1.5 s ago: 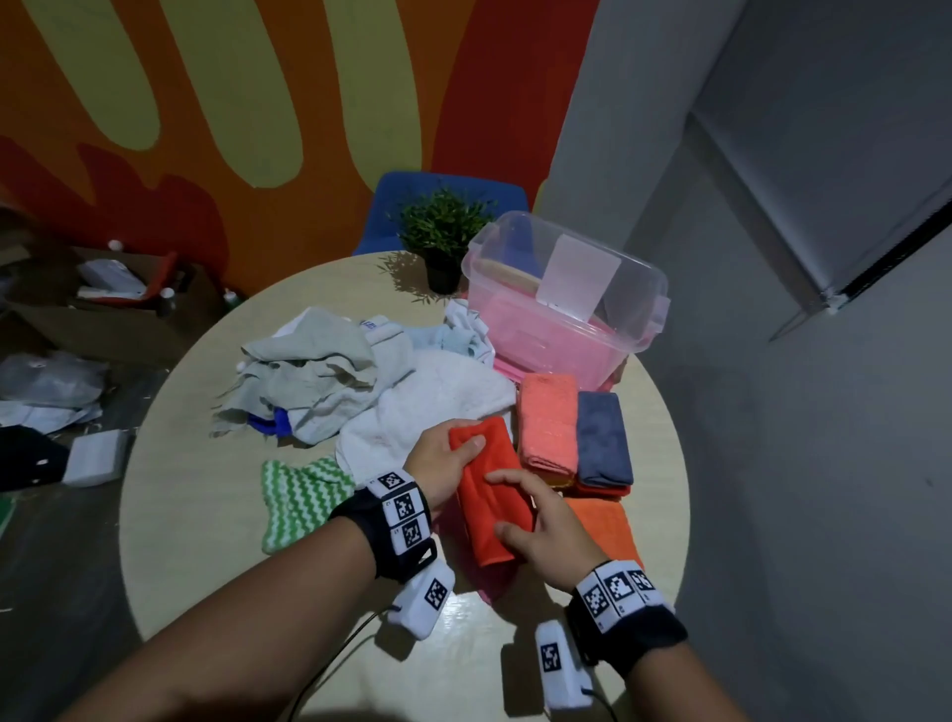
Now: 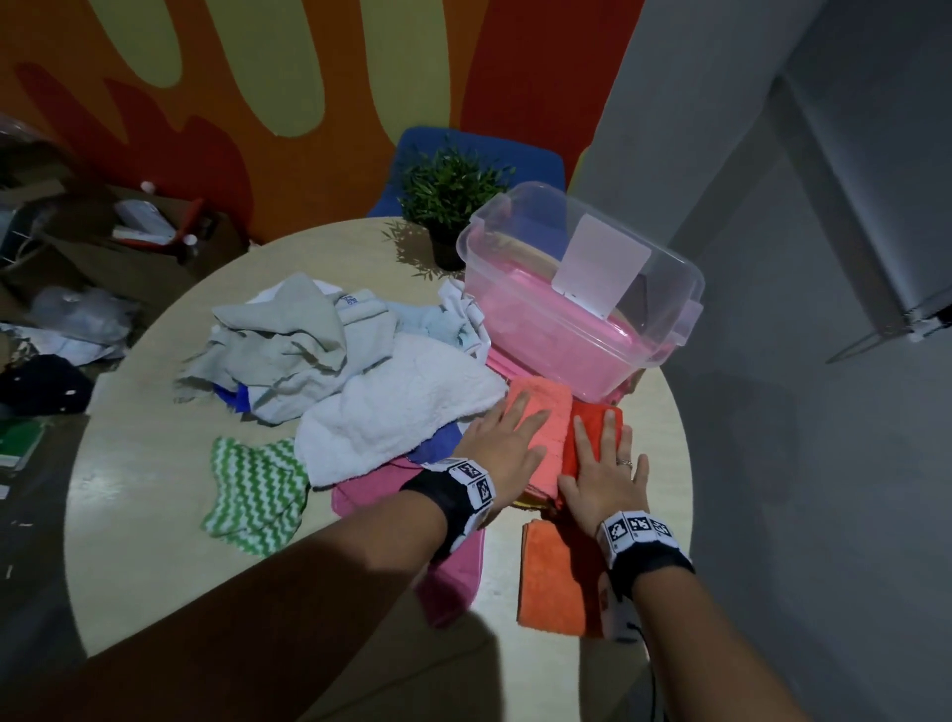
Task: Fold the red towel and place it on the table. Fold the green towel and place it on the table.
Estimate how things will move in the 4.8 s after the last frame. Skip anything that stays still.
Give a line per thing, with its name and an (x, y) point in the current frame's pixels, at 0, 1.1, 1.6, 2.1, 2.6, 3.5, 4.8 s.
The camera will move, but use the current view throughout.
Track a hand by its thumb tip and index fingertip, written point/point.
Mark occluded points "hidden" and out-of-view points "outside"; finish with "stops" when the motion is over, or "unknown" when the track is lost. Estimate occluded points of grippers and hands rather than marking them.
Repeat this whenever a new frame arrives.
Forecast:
red towel: (592, 433) (590, 458) stops
green and white zigzag towel: (257, 494) (312, 522) (310, 524) (332, 531) (345, 509) (331, 564) (353, 584)
left hand: (540, 448)/(545, 411) (316, 464)/(293, 505) (326, 506)/(345, 489) (328, 471)/(337, 468) (320, 420)/(336, 416) (254, 442)/(251, 441) (303, 523)/(311, 516)
right hand: (564, 474)/(581, 418) (310, 547)/(318, 508) (333, 520)/(321, 512) (392, 513)/(381, 501) (446, 471)/(425, 461) (474, 508)/(467, 509) (432, 594)/(438, 595)

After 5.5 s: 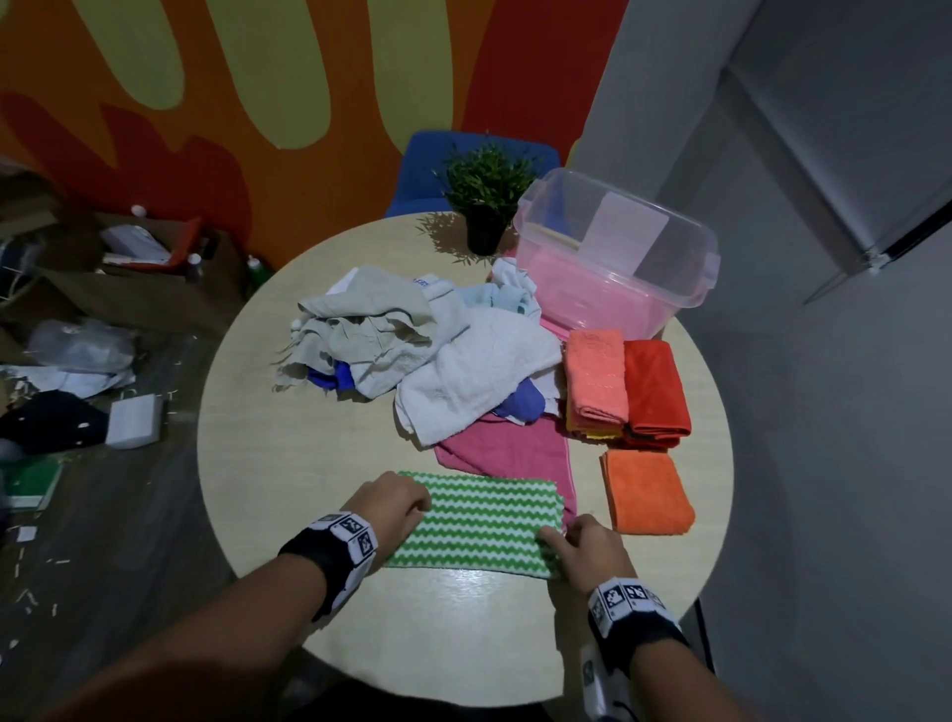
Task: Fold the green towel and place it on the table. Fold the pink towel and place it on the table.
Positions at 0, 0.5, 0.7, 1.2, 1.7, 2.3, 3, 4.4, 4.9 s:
green and white zigzag towel: (479, 524) (501, 534) (475, 534) (457, 537) (453, 549) (586, 498) (648, 476) hidden (652, 492)
pink towel: (513, 451) (513, 451) (513, 451) (513, 451) (513, 451) (513, 451) (520, 453) (522, 442) (528, 404)
left hand: (424, 508)/(430, 506) (432, 514)/(446, 511) (443, 511)/(439, 529) (442, 518)/(428, 529) (431, 538)/(408, 531) (562, 480)/(559, 466) (550, 500)/(548, 473) (466, 361)/(482, 364) (472, 349)/(444, 356)
right hand: (542, 529)/(566, 537) (574, 541)/(584, 537) (528, 515)/(529, 503) (491, 520)/(507, 533) (481, 541)/(496, 539) (608, 502)/(626, 467) (617, 501)/(629, 471) (550, 394)/(555, 372) (625, 348)/(632, 353)

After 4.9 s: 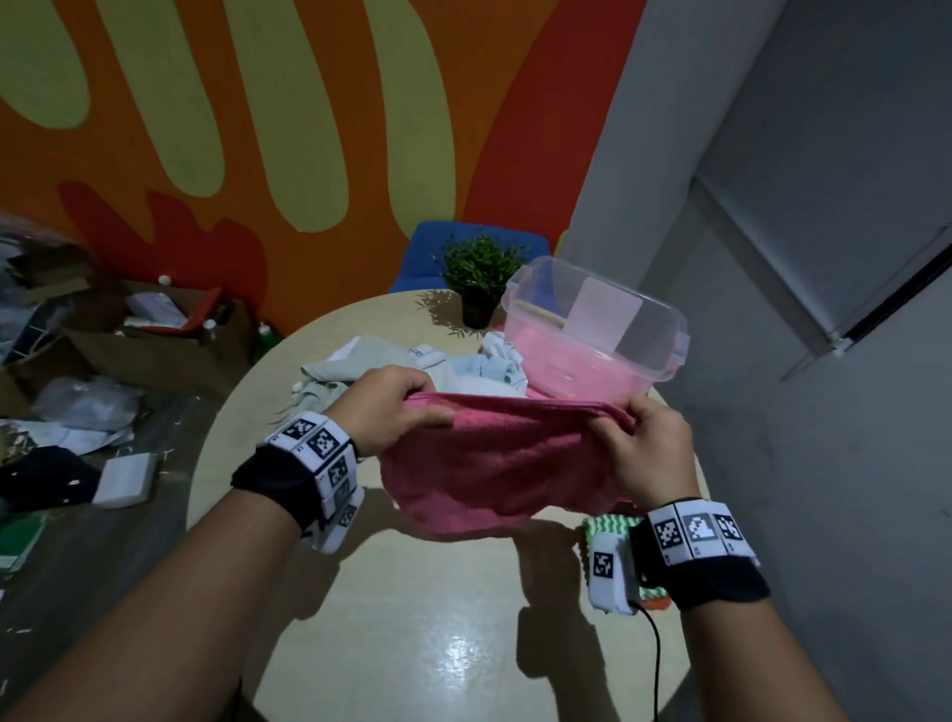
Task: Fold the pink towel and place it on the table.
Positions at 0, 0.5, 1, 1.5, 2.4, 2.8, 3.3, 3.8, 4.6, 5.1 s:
pink towel: (498, 462) (494, 442) (480, 418) (453, 564) (446, 599) (449, 598) (463, 571) (462, 572) (499, 575) (461, 573)
left hand: (453, 411)/(427, 417) (394, 368)/(384, 369) (367, 345)/(369, 342) (366, 441)/(373, 440) (333, 654)/(337, 639) (384, 623)/(378, 611) (387, 614)/(401, 591) (373, 576)/(388, 582) (424, 561)/(441, 552) (435, 557)/(434, 573)
right hand: (591, 415)/(596, 419) (628, 392)/(621, 388) (630, 397)/(619, 386) (573, 469)/(571, 466) (552, 660)/(545, 660) (543, 601)/(565, 593) (546, 605)/(565, 610) (550, 604)/(571, 625) (587, 578)/(590, 560) (499, 565)/(507, 573)

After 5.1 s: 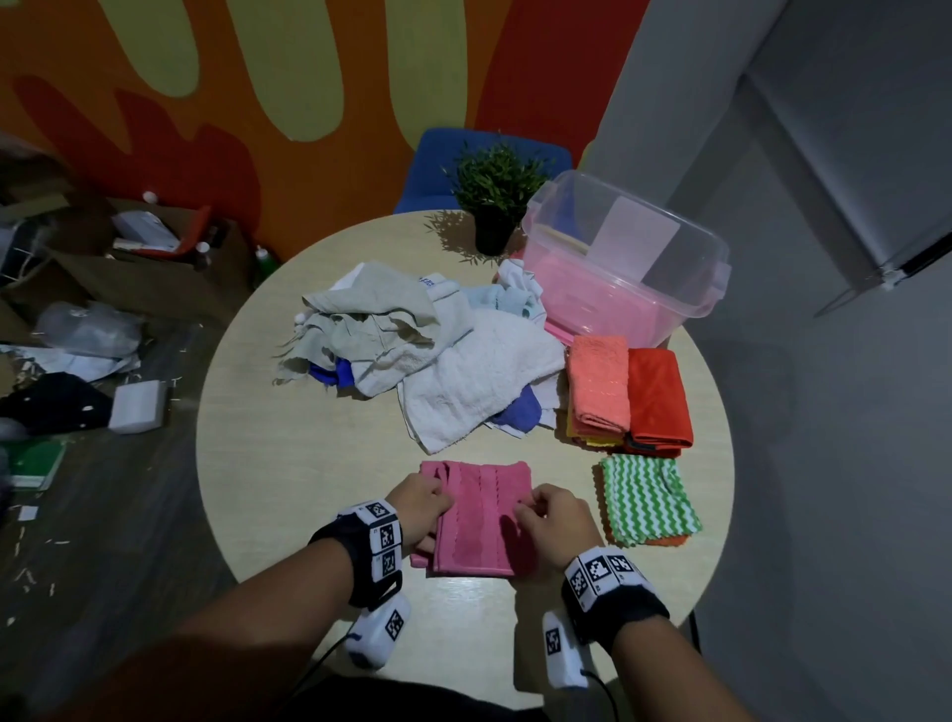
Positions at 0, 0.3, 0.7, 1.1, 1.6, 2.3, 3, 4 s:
pink towel: (479, 517) (468, 514) (471, 510) (509, 485) (504, 505) (493, 531) (588, 417) (615, 360)
white towel: (479, 374) (479, 374) (479, 374) (479, 374) (479, 374) (479, 374) (479, 374) (488, 356)
left hand: (450, 496)/(450, 511) (430, 484)/(422, 495) (467, 498)/(474, 407) (491, 459)/(484, 453) (460, 480)/(476, 476) (472, 536)/(480, 497) (573, 396)/(544, 371) (516, 387)/(526, 363)
right hand: (516, 505)/(524, 513) (519, 510)/(531, 521) (501, 520)/(496, 505) (543, 484)/(542, 465) (557, 492)/(551, 486) (520, 544)/(526, 514) (592, 463)/(588, 402) (587, 379)/(608, 345)

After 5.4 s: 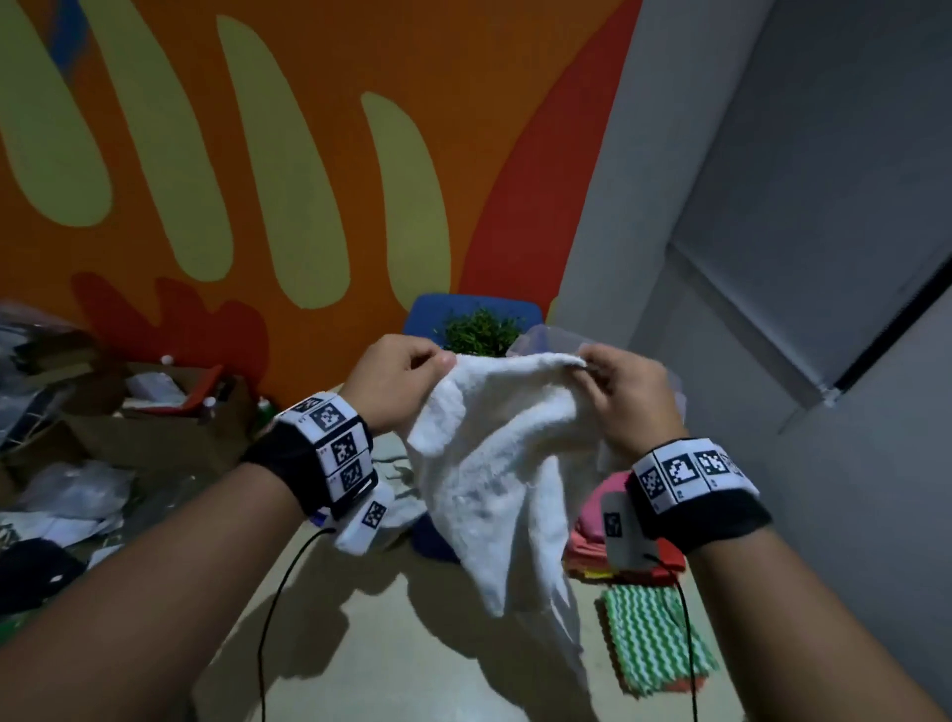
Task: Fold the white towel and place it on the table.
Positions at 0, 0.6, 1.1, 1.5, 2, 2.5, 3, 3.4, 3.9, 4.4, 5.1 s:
white towel: (503, 469) (491, 435) (453, 514) (453, 509) (480, 461) (516, 520) (543, 456) (534, 479) (525, 408) (500, 422) (519, 411)
left hand: (451, 350)/(444, 379) (479, 345)/(460, 373) (501, 395)/(490, 400) (523, 399)/(519, 388) (419, 328)/(430, 320) (446, 445)/(438, 501) (510, 456)/(514, 465) (488, 395)/(493, 409) (443, 264)/(428, 278) (418, 245)/(417, 265) (401, 267)/(397, 258)
right hand: (576, 363)/(572, 361) (573, 400)/(575, 386) (477, 443)/(492, 433) (484, 435)/(487, 405) (511, 435)/(523, 471) (532, 419)/(537, 382) (545, 410)/(562, 349) (599, 385)/(610, 364) (693, 334)/(683, 352) (661, 380)/(686, 335) (698, 348)/(686, 319)

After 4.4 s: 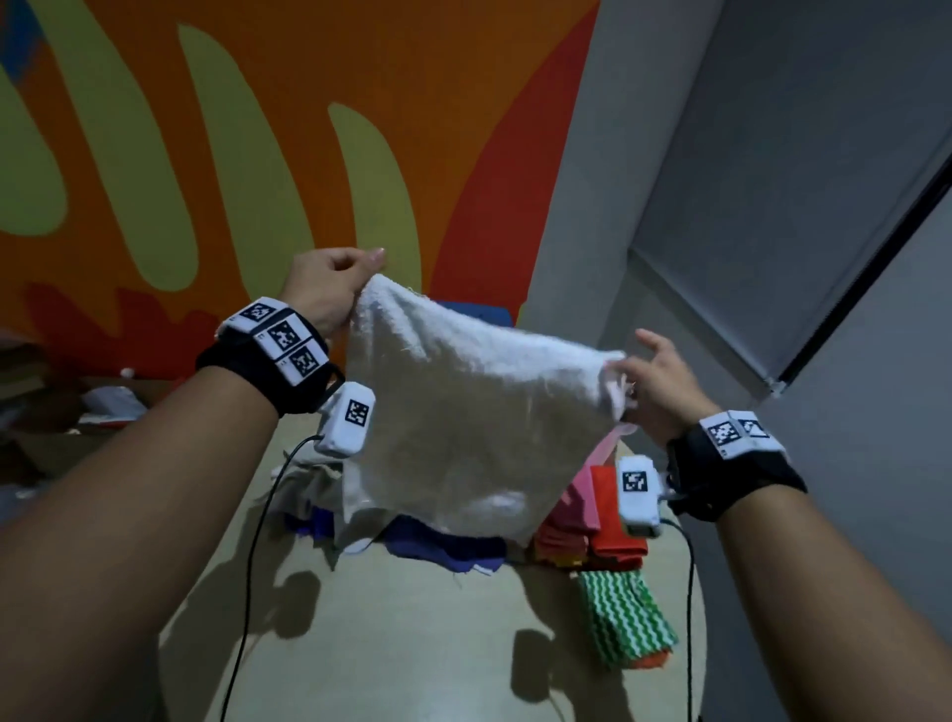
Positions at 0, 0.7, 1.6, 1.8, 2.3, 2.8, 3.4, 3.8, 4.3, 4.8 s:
white towel: (469, 417) (487, 406) (495, 375) (496, 364) (495, 364) (492, 450) (453, 624) (446, 636) (449, 648) (452, 662)
left hand: (386, 250)/(386, 269) (370, 271)/(366, 263) (350, 253)/(361, 229) (344, 247)/(358, 220) (340, 230)/(349, 218) (325, 319)/(337, 311) (361, 458)/(373, 457) (332, 565)/(341, 563) (307, 667)/(316, 671) (408, 608)/(422, 606)
right hand: (615, 372)/(637, 331) (647, 343)/(636, 316) (669, 286)/(662, 270) (667, 283)/(671, 256) (667, 288)/(675, 275) (657, 393)/(657, 390) (588, 506)/(586, 505) (579, 617)/(577, 624) (582, 695)/(593, 714) (531, 686)/(563, 665)

